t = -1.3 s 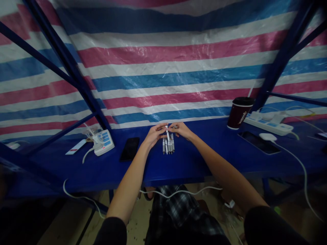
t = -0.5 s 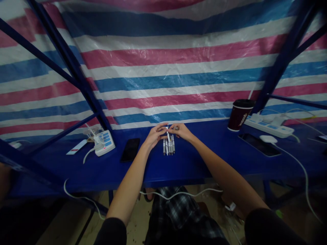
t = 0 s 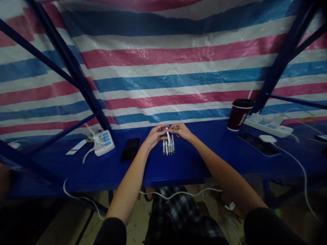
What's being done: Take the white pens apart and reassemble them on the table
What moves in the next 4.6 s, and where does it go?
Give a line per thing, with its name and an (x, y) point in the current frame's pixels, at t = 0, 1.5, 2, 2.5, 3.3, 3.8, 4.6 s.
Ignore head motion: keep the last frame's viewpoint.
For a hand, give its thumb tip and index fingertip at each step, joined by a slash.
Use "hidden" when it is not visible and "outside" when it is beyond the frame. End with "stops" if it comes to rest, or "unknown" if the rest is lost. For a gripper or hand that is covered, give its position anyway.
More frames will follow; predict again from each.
white pen with grey grip: (168, 135) (164, 133) (162, 129) (163, 129) (167, 132) stops
right hand: (168, 130)/(169, 131) (174, 119)/(172, 124) (176, 127)/(175, 124) (176, 128)/(174, 126) (170, 132)/(169, 132) (170, 132)/(171, 133) (169, 132)/(171, 134)

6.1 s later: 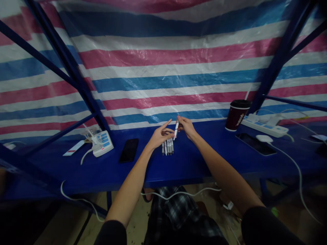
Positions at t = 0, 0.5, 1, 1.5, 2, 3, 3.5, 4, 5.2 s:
white pen with grey grip: (176, 129) (177, 134) (177, 131) (176, 132) (162, 129) (161, 146) (163, 138) stops
white pen with grey grip: (172, 146) (172, 146) (172, 146) (172, 146) (172, 146) (175, 144) (180, 134) (172, 137) (173, 138)
left hand: (175, 136)/(172, 121) (183, 148)/(182, 137) (184, 146)/(181, 137) (183, 143)/(181, 129) (162, 125)/(158, 118) (162, 139)/(161, 133) (166, 129)/(163, 123) (172, 138)/(170, 140) (169, 138)/(172, 134)
right hand: (176, 117)/(176, 123) (174, 120)/(174, 126) (174, 119)/(175, 125) (175, 118)/(175, 124) (166, 140)/(165, 138) (172, 142)/(180, 143) (175, 133)/(177, 137) (172, 132)/(178, 142) (172, 135)/(173, 136)

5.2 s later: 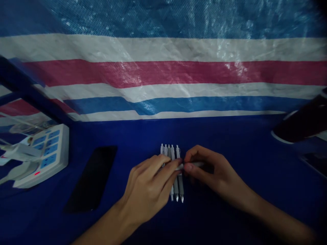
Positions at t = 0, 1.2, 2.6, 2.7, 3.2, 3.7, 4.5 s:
white pen with grey grip: (183, 166) (170, 166) (174, 176) (175, 175) (176, 173) (162, 163) (167, 172)
left hand: (175, 170)/(183, 161) (174, 168)/(183, 158) (175, 158)/(181, 150) (175, 158)/(180, 149) (172, 159)/(177, 149) (162, 151)/(167, 140) (173, 158)/(177, 149)
right hand: (183, 168)/(184, 164) (195, 155)/(197, 142) (193, 155)/(192, 167) (190, 162)/(193, 175) (189, 159)/(191, 173) (192, 147)/(188, 159) (200, 142)/(189, 149)

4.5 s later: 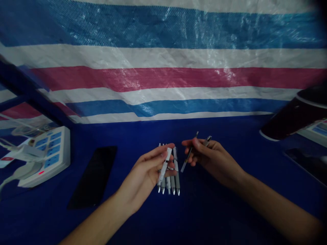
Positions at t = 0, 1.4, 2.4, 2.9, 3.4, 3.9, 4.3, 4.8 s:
white pen with grey grip: (165, 167) (165, 161) (169, 157) (171, 157) (173, 159) (176, 161) (178, 163) (178, 164)
left hand: (169, 153)/(173, 146) (175, 160)/(173, 153) (173, 158)/(171, 151) (176, 159)/(174, 153) (175, 158)/(176, 153) (178, 165)/(180, 159) (179, 167)/(182, 161) (177, 168)/(184, 165)
right hand: (193, 139)/(184, 146) (198, 133)/(196, 141) (207, 128)/(202, 125) (197, 141)/(192, 137) (188, 153)/(185, 150) (183, 164)/(181, 162) (182, 168)/(177, 164) (182, 169)/(179, 165)

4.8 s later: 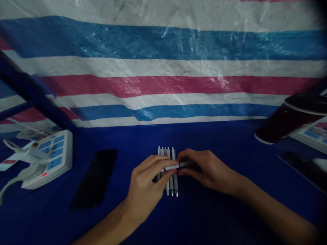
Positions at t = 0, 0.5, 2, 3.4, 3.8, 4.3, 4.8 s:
white pen with grey grip: (176, 166) (177, 164) (173, 166) (152, 183) (152, 209) stops
white pen with grey grip: (175, 175) (175, 175) (175, 175) (183, 173) (197, 153) (173, 145) (168, 147)
left hand: (175, 169)/(181, 166) (175, 168)/(179, 162) (171, 161)/(167, 135) (157, 152)/(154, 142) (173, 151)/(173, 131) (169, 148)/(170, 143) (169, 150)/(169, 150)
right hand: (180, 170)/(178, 167) (184, 166)/(177, 164) (174, 176)/(175, 189) (183, 160)/(195, 168) (186, 151)/(191, 156) (176, 143)/(178, 150) (171, 146)/(172, 152)

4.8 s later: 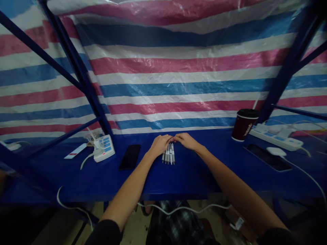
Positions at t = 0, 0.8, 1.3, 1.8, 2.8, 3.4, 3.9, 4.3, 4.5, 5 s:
white pen with grey grip: (172, 139) (171, 138) (170, 139) (169, 140) (166, 137) (169, 138) (165, 140) (157, 135) (160, 136) (167, 138)
left hand: (173, 140)/(173, 142) (171, 140)/(172, 139) (171, 141)/(172, 139) (172, 141)/(173, 137) (170, 138)/(171, 136) (172, 136)/(172, 134) (170, 134)/(169, 131) (158, 129)/(160, 128) (162, 133)/(163, 128) (168, 136)/(170, 132)
right hand: (173, 138)/(175, 143) (173, 137)/(174, 135) (173, 138)/(173, 135) (173, 137)/(174, 137) (180, 129)/(181, 129) (177, 130)/(176, 130) (186, 123)/(187, 125) (178, 130)/(178, 133) (177, 134)/(177, 136) (175, 133)/(177, 135)

